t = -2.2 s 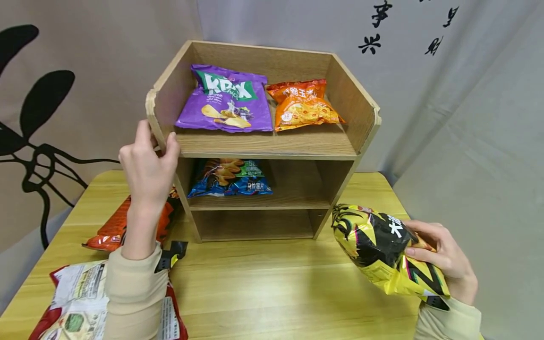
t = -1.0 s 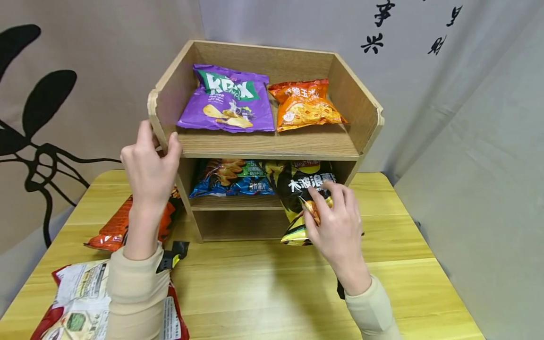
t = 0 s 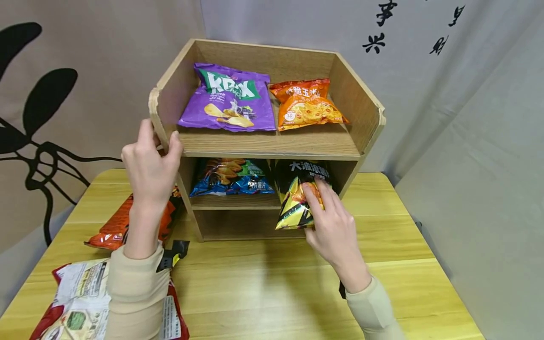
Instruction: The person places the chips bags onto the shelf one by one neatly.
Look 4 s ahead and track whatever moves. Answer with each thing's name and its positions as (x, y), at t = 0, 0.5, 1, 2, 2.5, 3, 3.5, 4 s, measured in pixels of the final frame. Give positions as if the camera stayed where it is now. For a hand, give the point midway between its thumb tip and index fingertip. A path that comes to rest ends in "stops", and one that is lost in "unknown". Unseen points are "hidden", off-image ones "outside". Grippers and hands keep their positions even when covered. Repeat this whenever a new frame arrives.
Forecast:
yellow and black chips bag: (301, 195) (303, 190) (303, 183) (301, 179) stops
right hand: (304, 203) (301, 208) (297, 198) (292, 200) (288, 191) (292, 191) (341, 174) (365, 140)

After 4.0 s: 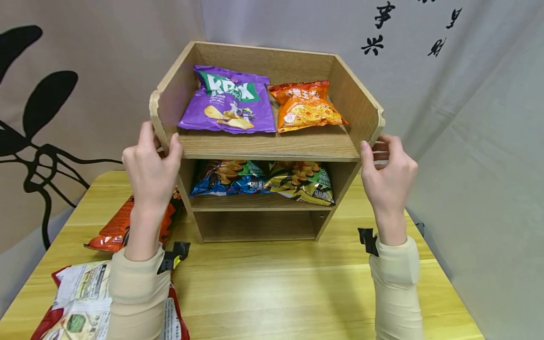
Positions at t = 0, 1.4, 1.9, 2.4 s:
left hand: (165, 132) (164, 166) (141, 267) unknown

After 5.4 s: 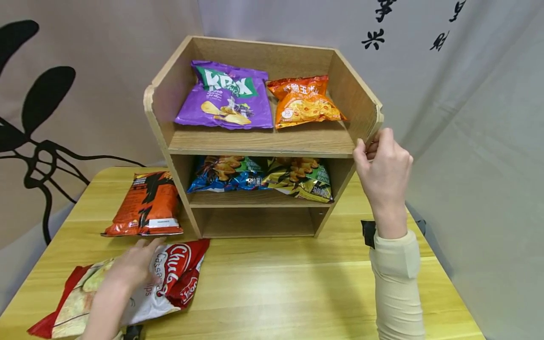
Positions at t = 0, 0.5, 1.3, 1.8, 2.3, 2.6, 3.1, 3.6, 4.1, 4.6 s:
red and white cassava chips bag: hidden (132, 286) (211, 266) (216, 266) (238, 262) (245, 254) (254, 253) (276, 248) (283, 244) (287, 238)

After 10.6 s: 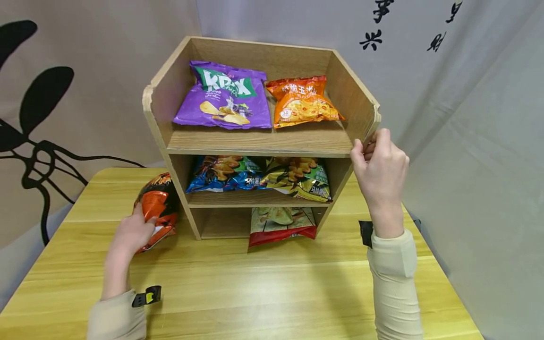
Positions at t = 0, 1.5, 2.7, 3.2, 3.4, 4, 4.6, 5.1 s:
red-orange and black chips bag: (157, 210) (161, 227) (156, 229) (151, 229) (145, 232) (140, 249) (155, 268) (199, 254)

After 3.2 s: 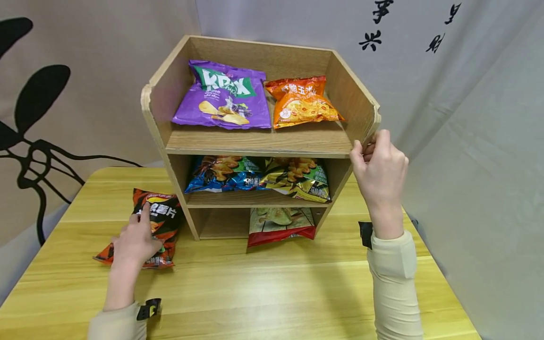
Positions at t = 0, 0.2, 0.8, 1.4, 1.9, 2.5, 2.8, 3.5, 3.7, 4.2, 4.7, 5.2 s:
red-orange and black chips bag: (150, 230) (143, 233) (138, 250) (154, 269) (198, 255) (218, 240) (220, 241) (218, 248) (220, 243) (220, 243) (221, 239) (222, 235)
left hand: (150, 222) (141, 227) (125, 245) (139, 261) (190, 248) (214, 231) (219, 232) (231, 244) (230, 235) (233, 254) (224, 246) (227, 245)

